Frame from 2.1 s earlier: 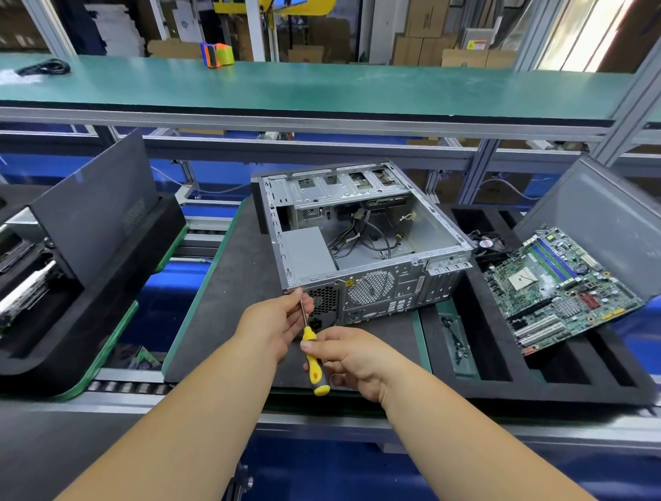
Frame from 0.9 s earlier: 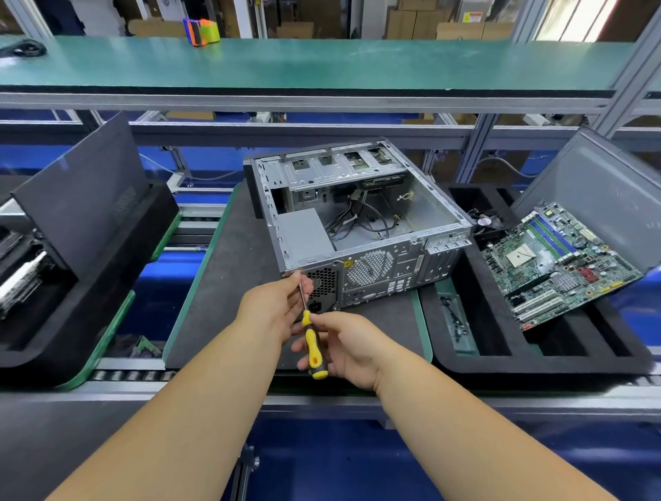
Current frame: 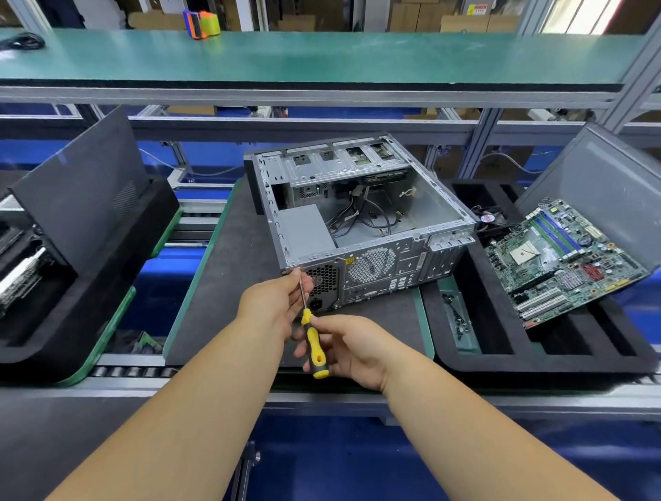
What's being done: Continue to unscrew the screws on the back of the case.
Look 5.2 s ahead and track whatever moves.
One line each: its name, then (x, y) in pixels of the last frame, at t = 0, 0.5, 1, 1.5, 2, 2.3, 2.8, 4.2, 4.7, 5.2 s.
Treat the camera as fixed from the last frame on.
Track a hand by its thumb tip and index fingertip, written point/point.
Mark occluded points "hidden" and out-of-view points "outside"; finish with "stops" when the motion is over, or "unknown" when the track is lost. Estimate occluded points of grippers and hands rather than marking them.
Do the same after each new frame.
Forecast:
right hand: (306, 318)/(294, 336) (288, 329)/(311, 331) (311, 317)/(295, 336) (292, 324)/(292, 330) (300, 308)/(293, 335) (302, 326)/(299, 331) (288, 331)/(299, 330) (305, 322)/(295, 328) (305, 320)/(309, 330) (296, 319)/(296, 328)

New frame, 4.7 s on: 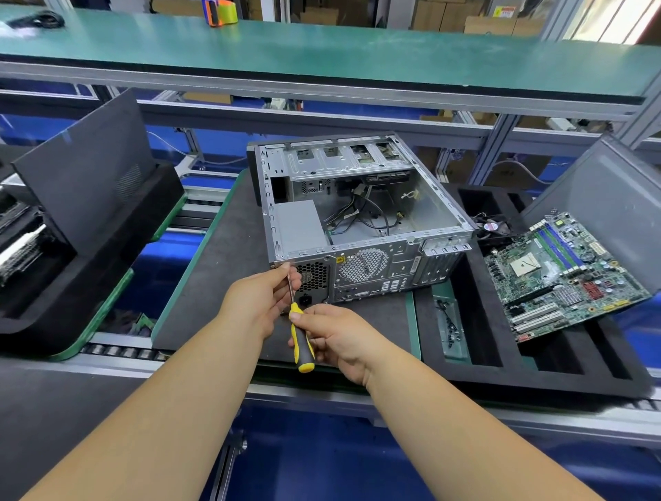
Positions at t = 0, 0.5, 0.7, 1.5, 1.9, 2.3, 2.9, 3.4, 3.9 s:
yellow and black screwdriver: (297, 324) (296, 325) (293, 326) (296, 325) (304, 323) (306, 331) (442, 315) (499, 298) (424, 244)
left hand: (288, 265)/(294, 268) (286, 269)/(295, 271) (292, 269)/(297, 271) (289, 262)/(296, 268) (291, 264)/(296, 269) (286, 268)/(294, 272) (409, 304)/(413, 316) (424, 280)/(437, 275) (328, 268)/(311, 234)
right hand: (287, 315)/(291, 325) (279, 314)/(278, 322) (276, 309)/(270, 316) (273, 329)/(285, 322) (295, 306)/(282, 315) (301, 331)/(289, 328) (409, 309)/(412, 309) (481, 303)/(475, 293) (411, 244)/(401, 228)

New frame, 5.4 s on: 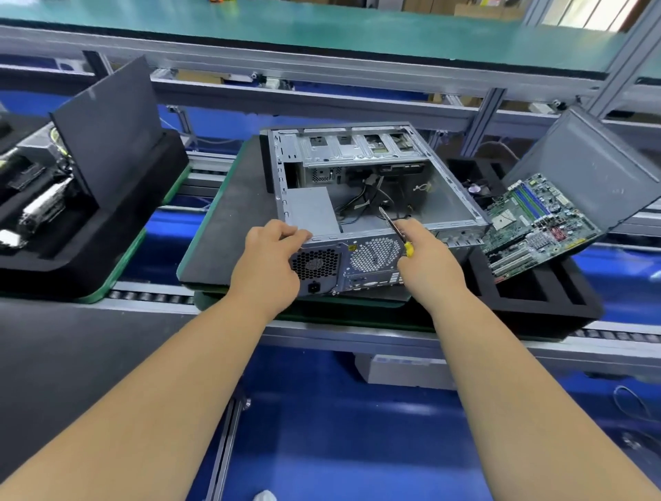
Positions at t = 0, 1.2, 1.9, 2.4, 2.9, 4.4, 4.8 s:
yellow and black screwdriver: (407, 246) (319, 345) (314, 348) (314, 354) (314, 344) (316, 356) (313, 356)
open grey computer case: (370, 209) (365, 224) stops
left hand: (279, 266)/(306, 229) (296, 317)/(300, 315) (302, 311)/(305, 310) (302, 310)/(305, 312) (309, 315)/(307, 320) (305, 310)/(306, 317) (300, 305)/(305, 310)
right hand: (410, 258)/(392, 224) (318, 348)/(316, 348) (316, 346)/(309, 348) (312, 341)/(300, 343) (308, 343)/(313, 347) (319, 345)/(297, 358) (306, 346)/(302, 355)

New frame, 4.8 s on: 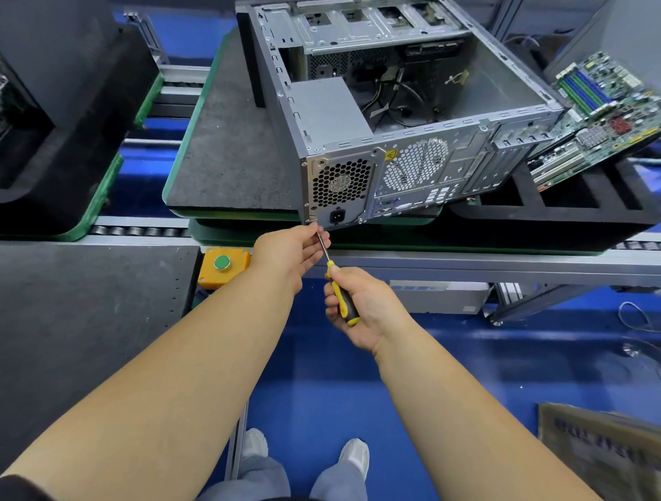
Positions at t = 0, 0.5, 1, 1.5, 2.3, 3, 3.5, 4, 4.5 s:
right hand: (327, 268)/(323, 278) (331, 264)/(317, 280) (325, 267)/(342, 277) (340, 269)/(321, 288) (328, 269)/(345, 279) (335, 264)/(329, 275) (330, 260)/(332, 278) (338, 265)/(321, 283) (319, 267)/(335, 278)

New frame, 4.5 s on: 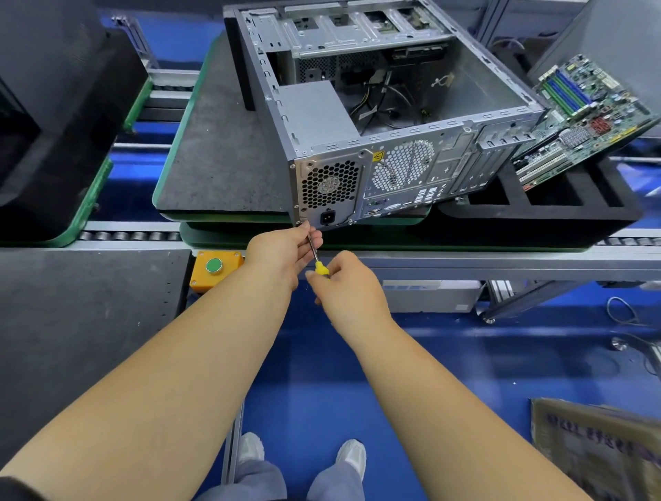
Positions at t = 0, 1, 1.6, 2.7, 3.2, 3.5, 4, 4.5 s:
right hand: (310, 268)/(326, 278) (310, 266)/(328, 277) (320, 264)/(309, 276) (318, 262)/(312, 278) (325, 254)/(309, 275) (322, 259)/(307, 272) (308, 267)/(322, 273) (318, 261)/(306, 277)

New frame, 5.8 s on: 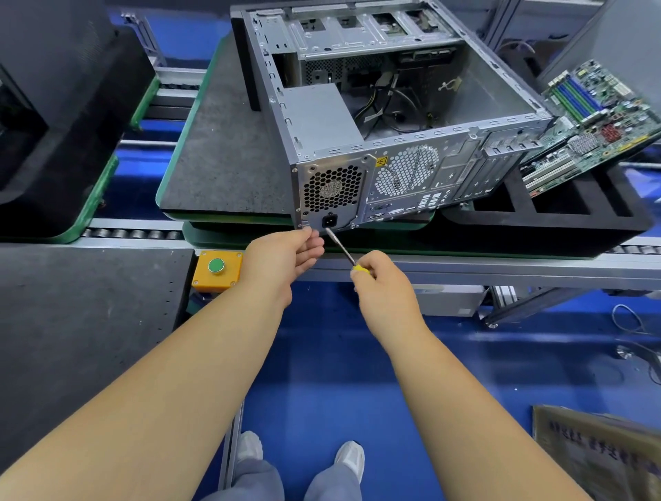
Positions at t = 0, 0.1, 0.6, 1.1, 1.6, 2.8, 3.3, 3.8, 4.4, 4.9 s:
yellow and black screwdriver: (359, 269) (385, 263) (515, 234) (597, 186) (581, 173) (514, 207) (406, 246) (372, 263) (372, 270) (379, 264)
small silver screw: (327, 230) (379, 213) hidden hidden hidden hidden hidden hidden hidden hidden
left hand: (309, 228)/(319, 233) (325, 231)/(334, 236) (453, 226)/(472, 234) (505, 180)/(515, 178) (536, 185)/(537, 181) (474, 199)/(483, 193) (343, 245)/(357, 240) (322, 252)/(332, 250) (348, 242)/(352, 236) (347, 236)/(358, 230)
right hand: (355, 270)/(354, 277) (362, 260)/(363, 266) (464, 227)/(464, 222) (546, 183)/(554, 175) (547, 179)/(556, 176) (505, 224)/(506, 217) (395, 255)/(391, 251) (364, 270)/(357, 259) (367, 273)/(361, 264) (375, 266)/(366, 261)

